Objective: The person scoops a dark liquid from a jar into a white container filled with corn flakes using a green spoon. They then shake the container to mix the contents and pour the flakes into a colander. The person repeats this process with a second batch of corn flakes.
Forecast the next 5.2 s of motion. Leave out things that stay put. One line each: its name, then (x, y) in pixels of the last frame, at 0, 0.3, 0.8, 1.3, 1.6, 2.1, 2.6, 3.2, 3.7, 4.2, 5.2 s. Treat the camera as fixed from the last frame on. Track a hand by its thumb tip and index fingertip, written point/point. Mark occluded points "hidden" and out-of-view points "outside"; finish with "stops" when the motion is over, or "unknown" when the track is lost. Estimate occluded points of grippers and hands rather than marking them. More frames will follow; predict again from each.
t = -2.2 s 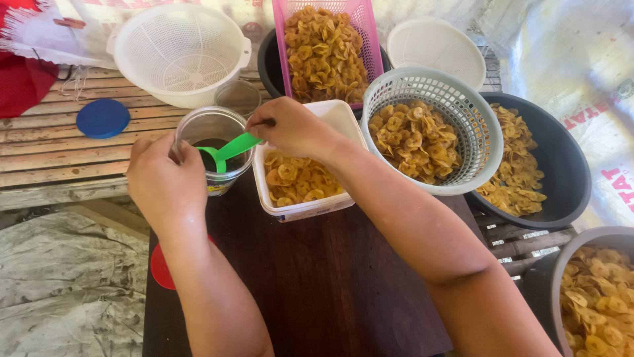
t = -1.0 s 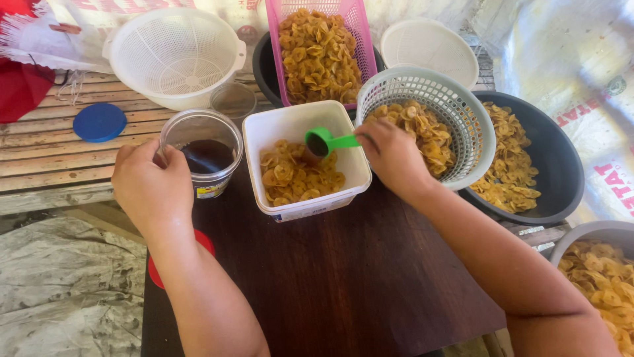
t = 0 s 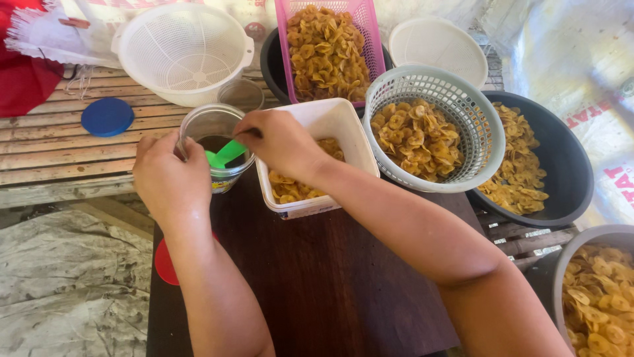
green measuring spoon: (227, 154) (231, 140) (278, 116) (334, 146) (263, 91) (185, 142) stops
clear plastic jar of dark liquid: (217, 150) (214, 150) (212, 150) (209, 150) (198, 148) (175, 150) (171, 147) stops
white square container of flakes: (315, 162) (315, 162) (315, 162) (315, 162) (315, 162) (315, 162) (315, 162) (298, 119) (296, 140) (305, 129) (306, 102)
left hand: (191, 140)/(185, 141) (185, 141)/(181, 143) (183, 142)/(176, 152) (178, 142)/(172, 151) (162, 144)/(158, 152) (126, 148)/(126, 151) (258, 148)/(237, 155) (239, 130)/(236, 116) (237, 139)/(237, 126) (250, 141)/(246, 126) (248, 136)/(240, 117)
right hand: (242, 138)/(238, 133) (276, 119)/(273, 124) (336, 105)/(330, 107) (365, 161)/(354, 146) (316, 85)/(314, 74) (315, 145)/(319, 127) (358, 169)/(366, 149) (360, 123)/(362, 82) (358, 143)/(354, 102) (367, 139)/(362, 96) (374, 137)/(375, 93)

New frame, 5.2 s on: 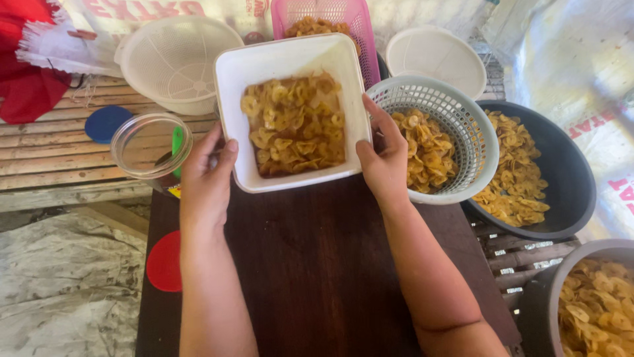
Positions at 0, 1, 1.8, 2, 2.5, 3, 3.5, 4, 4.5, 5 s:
white square container of flakes: (293, 114) (296, 122) (294, 123) (298, 140) (297, 144) (296, 151) (295, 147) (290, 130) (294, 123) (292, 120)
left hand: (236, 147)/(230, 128) (240, 149)/(235, 130) (241, 152)/(238, 137) (244, 153)/(244, 141) (246, 155)/(244, 143) (243, 155)/(242, 142) (245, 158)/(243, 143) (239, 155)/(235, 136) stops
right hand: (362, 148)/(362, 105) (361, 148)/(360, 107) (362, 150)/(361, 110) (360, 151)/(356, 114) (359, 151)/(356, 115) (356, 152)/(354, 117) (357, 152)/(354, 119) (356, 153)/(352, 118) (359, 152)/(357, 116) (361, 152)/(361, 115)

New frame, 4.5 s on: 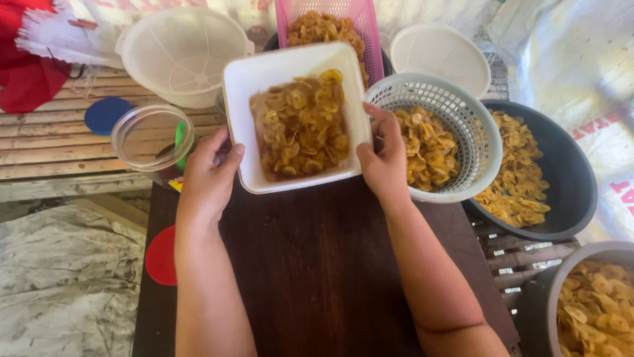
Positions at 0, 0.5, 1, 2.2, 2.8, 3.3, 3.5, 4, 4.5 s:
white square container of flakes: (297, 118) (296, 115) (296, 117) (298, 140) (301, 139) (300, 148) (297, 126) (295, 115) (301, 117)

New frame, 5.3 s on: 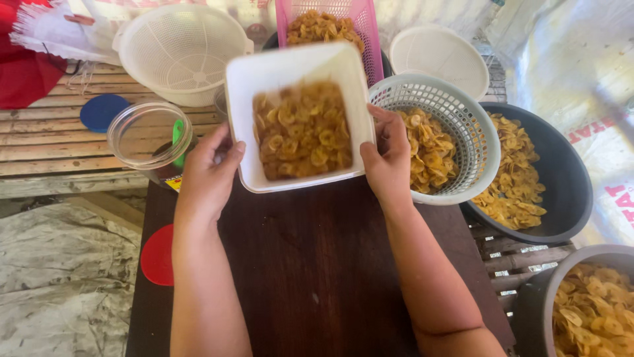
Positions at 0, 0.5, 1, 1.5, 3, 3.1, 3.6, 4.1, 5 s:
white square container of flakes: (300, 118) (300, 129) (295, 143) (297, 142) (300, 117) (296, 127) (298, 116) (301, 117) (294, 115)

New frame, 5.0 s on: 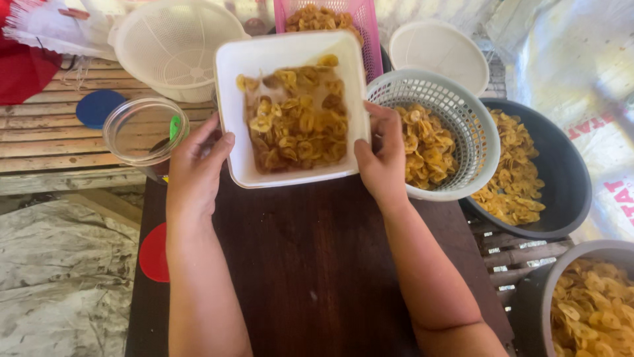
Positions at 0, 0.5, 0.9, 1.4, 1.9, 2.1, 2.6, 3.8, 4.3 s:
white square container of flakes: (292, 109) (294, 111) (296, 141) (290, 128) (291, 116) (295, 116) (295, 129) (291, 115) (293, 115)
left hand: (233, 140)/(227, 119) (238, 142)/(235, 122) (239, 146)/(240, 131) (235, 143)/(232, 121) (236, 143)/(234, 123) (238, 142)/(234, 123) (241, 148)/(240, 131) (239, 146)/(237, 127) (237, 145)/(233, 122)

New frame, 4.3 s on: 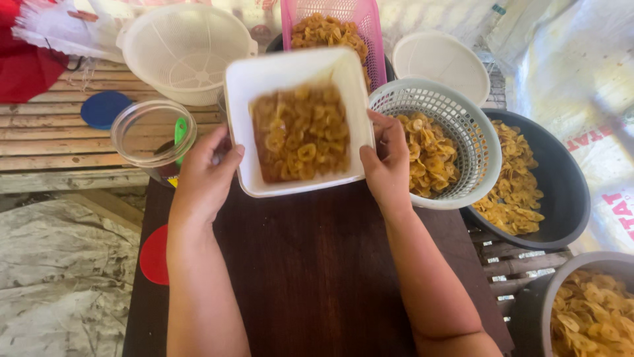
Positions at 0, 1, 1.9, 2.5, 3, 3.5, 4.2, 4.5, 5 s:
white square container of flakes: (299, 122) (300, 153) (300, 131) (301, 118) (302, 139) (302, 150) (299, 120) (299, 123) (301, 117)
left hand: (244, 150)/(240, 128) (247, 152)/(247, 137) (245, 148)/(244, 128) (247, 151)/(244, 127) (250, 152)/(250, 136) (251, 154)/(251, 140) (243, 151)/(243, 130) (246, 153)/(246, 131) (242, 146)/(240, 126)

